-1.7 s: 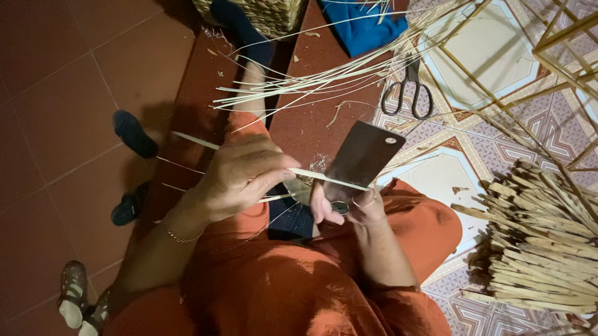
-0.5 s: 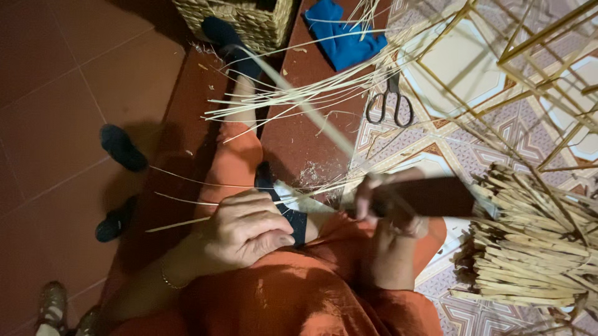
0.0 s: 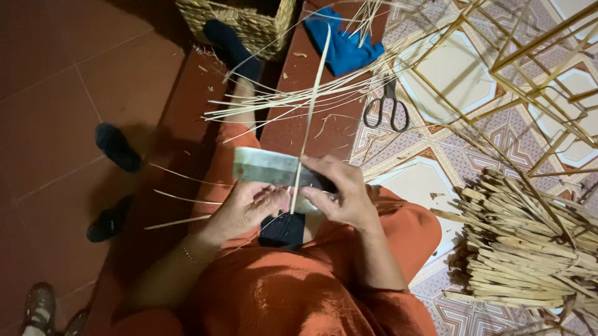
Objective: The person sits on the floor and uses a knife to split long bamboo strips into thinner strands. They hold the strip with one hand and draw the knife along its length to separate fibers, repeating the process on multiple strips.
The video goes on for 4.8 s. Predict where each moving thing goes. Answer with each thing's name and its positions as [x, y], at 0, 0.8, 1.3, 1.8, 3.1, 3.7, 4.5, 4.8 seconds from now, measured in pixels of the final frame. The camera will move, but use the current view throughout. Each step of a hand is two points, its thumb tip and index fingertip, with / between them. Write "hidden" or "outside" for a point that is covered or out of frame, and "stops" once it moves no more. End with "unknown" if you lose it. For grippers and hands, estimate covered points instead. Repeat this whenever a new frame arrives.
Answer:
cleaver knife with wooden handle: [290, 172] [266, 178] [293, 149] [308, 134] [324, 127] [296, 145] [349, 116] [379, 109]
long bamboo strip: [310, 117] [285, 105] [308, 129] [313, 148] [295, 170] [287, 176] [264, 188] [260, 188]
left hand: [285, 197]/[292, 197] [265, 195]/[269, 201] [267, 217]/[268, 224] [244, 251]/[242, 260] [238, 211]/[243, 222] [281, 191]/[285, 190] [228, 210]/[236, 216] [218, 211]/[226, 214]
right hand: [301, 193]/[303, 160] [275, 194]/[294, 166] [303, 170]/[322, 146] [314, 155]/[330, 131] [329, 152]/[345, 126] [307, 167]/[329, 139] [352, 142]/[370, 123] [383, 132]/[396, 122]

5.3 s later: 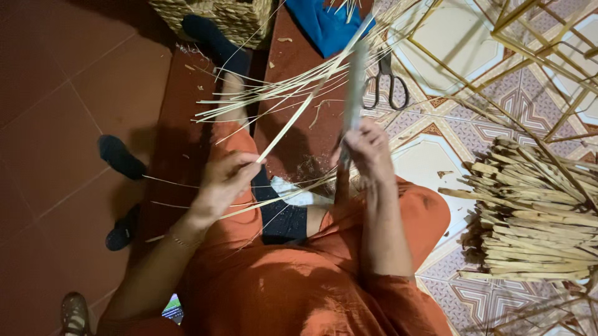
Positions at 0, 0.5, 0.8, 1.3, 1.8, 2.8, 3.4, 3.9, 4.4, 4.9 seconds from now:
cleaver knife with wooden handle: [351, 117] [283, 165] [277, 168] [272, 176] [323, 149] [292, 165] [283, 166] [332, 141] [382, 123] [379, 124]
long bamboo strip: [299, 112] [313, 113] [307, 114] [311, 132] [263, 163] [322, 112] [324, 132] [286, 147] [281, 145] [297, 89]
left hand: [255, 170]/[260, 165] [263, 165]/[266, 169] [255, 164]/[260, 169] [254, 176]/[255, 175] [221, 188]/[219, 187] [250, 160]/[252, 159] [268, 170]/[263, 180] [232, 177]/[232, 178] [195, 184]/[198, 183] [220, 154]/[222, 154]
right hand: [347, 131]/[346, 127] [288, 161]/[280, 151] [282, 169]/[273, 150] [284, 176]/[268, 158] [326, 148]/[313, 129] [307, 166]/[294, 144] [297, 172]/[284, 156] [343, 147]/[327, 123] [386, 129]/[379, 106] [378, 129]/[370, 108]

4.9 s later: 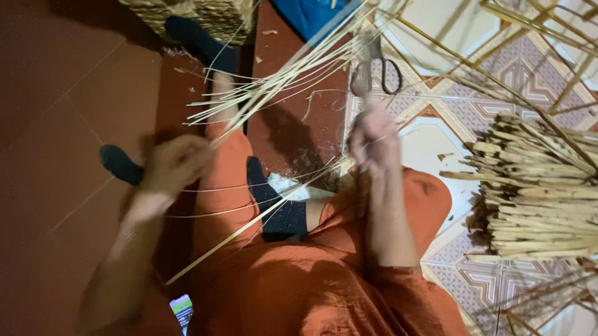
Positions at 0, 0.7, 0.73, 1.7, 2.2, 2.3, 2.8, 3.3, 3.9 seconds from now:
cleaver knife with wooden handle: [366, 107] [333, 116] [334, 117] [260, 171] [302, 135] [295, 140] [251, 187] [290, 142] [245, 192]
long bamboo strip: [280, 79] [350, 98] [348, 98] [290, 120] [305, 111] [292, 109] [294, 113] [295, 111] [289, 122]
left hand: [207, 154]/[210, 154] [216, 171]/[217, 169] [214, 173]/[215, 171] [227, 197]/[227, 199] [209, 202]/[214, 204] [217, 197]/[221, 197] [232, 196]/[233, 197] [220, 203]/[222, 206] [234, 193]/[235, 187]
right hand: [366, 113]/[356, 91] [337, 115]/[327, 102] [336, 115]/[326, 103] [266, 171]/[253, 166] [302, 130]/[292, 117] [294, 137]/[281, 123] [257, 182]/[246, 178] [293, 137]/[283, 126] [251, 189]/[239, 176]

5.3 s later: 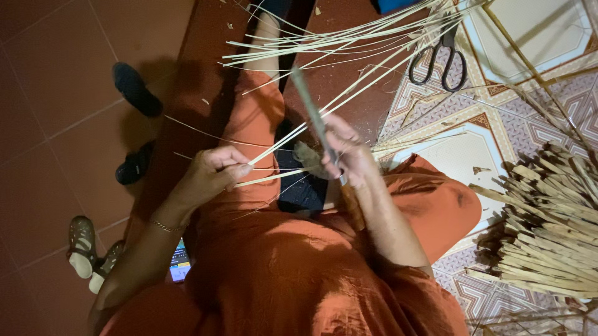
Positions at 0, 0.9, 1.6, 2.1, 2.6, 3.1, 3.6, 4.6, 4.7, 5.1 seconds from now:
cleaver knife with wooden handle: [322, 135] [301, 145] [305, 146] [297, 149] [273, 165] [324, 130] [278, 162] [296, 142] [294, 144] [290, 151]
long bamboo strip: [346, 95] [352, 101] [350, 106] [346, 106] [342, 102] [345, 98] [345, 100] [354, 101] [351, 104] [348, 111]
left hand: [248, 168]/[247, 169] [248, 152]/[253, 161] [247, 158]/[254, 148] [254, 157]/[257, 153] [262, 161]/[266, 156] [243, 168]/[244, 170] [241, 168]/[244, 168] [256, 155]/[253, 130] [270, 146]/[270, 133] [272, 148]/[277, 142]
right hand: [331, 132]/[318, 117] [311, 147]/[296, 131] [317, 147]/[299, 135] [309, 150]/[293, 138] [285, 166]/[272, 152] [334, 132]/[323, 113] [292, 163]/[277, 144] [305, 148]/[294, 126] [305, 150]/[291, 128] [304, 155]/[286, 136]

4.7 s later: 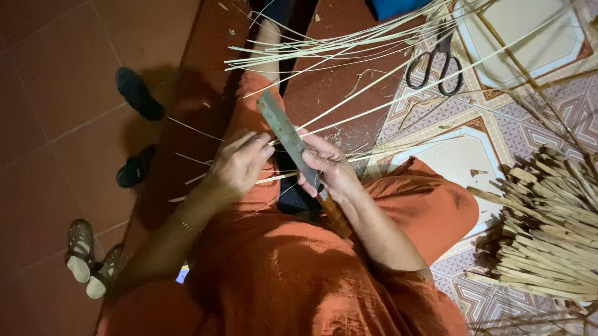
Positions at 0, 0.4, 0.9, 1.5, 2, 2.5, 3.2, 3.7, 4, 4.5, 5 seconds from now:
cleaver knife with wooden handle: [294, 147] [291, 154] [325, 135] [290, 155] [294, 155] [284, 162] [373, 123] [282, 158] [285, 157] [330, 127] [281, 164]
long bamboo strip: [350, 107] [347, 114] [337, 113] [327, 133] [332, 120] [322, 128] [328, 117] [319, 118] [339, 105] [349, 101] [339, 113]
left hand: [271, 149]/[271, 136] [273, 151]/[278, 145] [240, 157]/[243, 153] [251, 160]/[254, 153] [250, 160]/[255, 153] [258, 162]/[260, 157] [226, 158]/[229, 153] [258, 150]/[261, 152] [263, 155]/[269, 158] [254, 161]/[256, 159] [264, 158]/[269, 153]
right hand: [305, 152]/[292, 131] [305, 157]/[287, 139] [337, 139]/[322, 115] [302, 159]/[286, 134] [303, 159]/[286, 134] [299, 163]/[283, 143] [380, 120]/[372, 97] [298, 159]/[285, 134] [296, 157]/[284, 138] [334, 131]/[324, 121] [291, 164]/[279, 151]

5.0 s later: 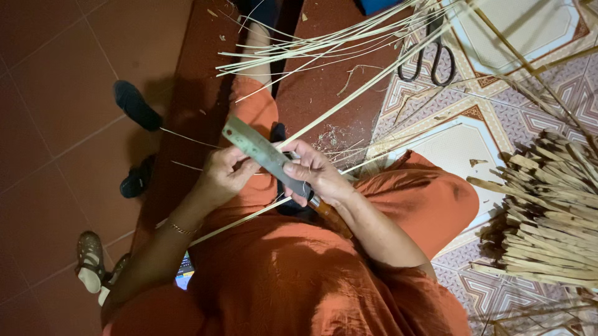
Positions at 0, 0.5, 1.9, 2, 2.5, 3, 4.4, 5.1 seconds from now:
cleaver knife with wooden handle: [276, 164] [314, 135] [315, 136] [316, 136] [329, 127] [374, 111] [468, 116] [495, 105]
long bamboo strip: [332, 110] [325, 114] [261, 152] [257, 152] [241, 157] [210, 167] [211, 84] [324, 45]
left hand: [259, 160]/[264, 154] [244, 162]/[247, 159] [256, 157]/[258, 156] [249, 158]/[252, 157] [233, 163]/[233, 162] [212, 168]/[214, 164] [248, 69]/[246, 65] [356, 39]/[359, 14]
right hand: [286, 164]/[274, 152] [322, 136]/[315, 130] [327, 135]/[321, 130] [329, 133]/[323, 128] [338, 127]/[333, 122] [375, 110]/[369, 106] [488, 101]/[487, 82] [509, 103]/[509, 83]

